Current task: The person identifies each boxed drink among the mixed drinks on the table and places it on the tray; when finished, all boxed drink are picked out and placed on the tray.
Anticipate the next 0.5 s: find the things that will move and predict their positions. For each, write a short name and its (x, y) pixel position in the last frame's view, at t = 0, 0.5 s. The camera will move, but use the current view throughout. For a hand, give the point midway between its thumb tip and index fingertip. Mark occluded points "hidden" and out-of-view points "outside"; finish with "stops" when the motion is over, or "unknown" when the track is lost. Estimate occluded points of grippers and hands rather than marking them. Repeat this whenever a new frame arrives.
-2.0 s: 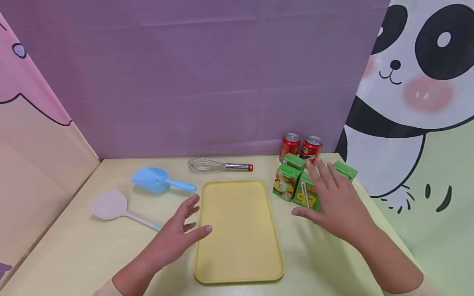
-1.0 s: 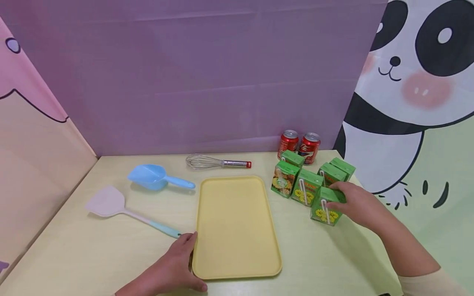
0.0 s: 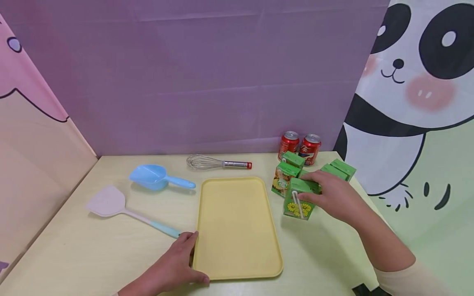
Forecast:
green drink carton: (301, 199) (262, 186)
right hand: (306, 187) (268, 174)

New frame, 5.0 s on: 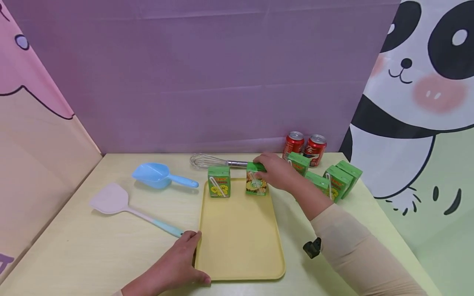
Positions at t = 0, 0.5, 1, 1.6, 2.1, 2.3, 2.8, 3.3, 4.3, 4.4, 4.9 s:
green drink carton: (317, 183) (317, 183) (317, 183) (317, 183) (312, 193) (306, 191) (283, 191) (252, 199) (221, 207) stops
right hand: (262, 169) (259, 171) (277, 165) (310, 174) (311, 178) (307, 177) (285, 178) (256, 187) (222, 196) (223, 194) (259, 163)

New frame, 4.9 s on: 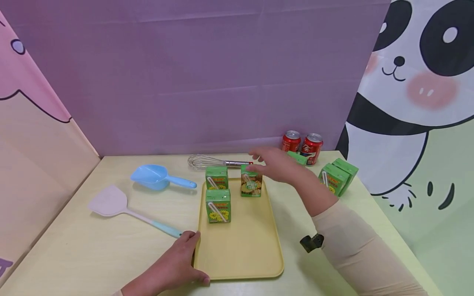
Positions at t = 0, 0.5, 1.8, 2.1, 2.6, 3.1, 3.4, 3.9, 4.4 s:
green drink carton: (298, 159) (298, 159) (290, 172) (283, 178) (261, 194) (254, 203) stops
right hand: (256, 162) (291, 151) (296, 163) (288, 169) (268, 184) (260, 193) (260, 191) (296, 162) (332, 164)

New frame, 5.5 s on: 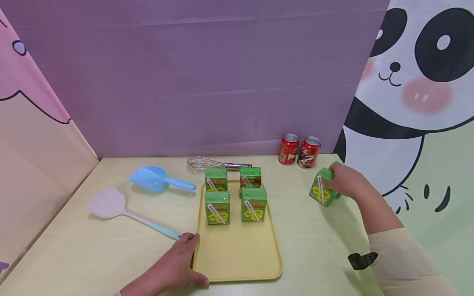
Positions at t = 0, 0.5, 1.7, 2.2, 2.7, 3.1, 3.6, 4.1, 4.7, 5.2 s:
green drink carton: (324, 187) (313, 189) (259, 224) (227, 238) (217, 239) stops
green drink carton: (344, 173) (344, 173) (344, 173) (344, 173) (344, 173) (344, 173) (344, 173) (344, 173) (336, 180) (331, 182)
right hand: (331, 178) (319, 179) (265, 212) (233, 225) (223, 227) (241, 199) (296, 162) (333, 160) (344, 171) (339, 172)

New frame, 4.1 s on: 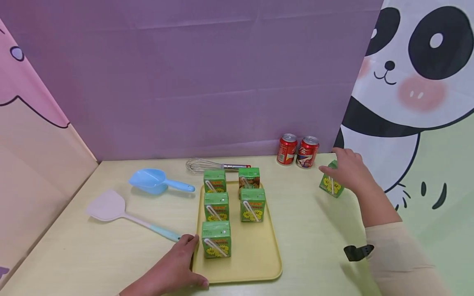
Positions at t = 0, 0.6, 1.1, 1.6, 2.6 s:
green drink carton: (333, 183) (333, 181) (328, 184) (312, 188) (269, 227)
right hand: (331, 159) (342, 170) (337, 171) (320, 174) (276, 215)

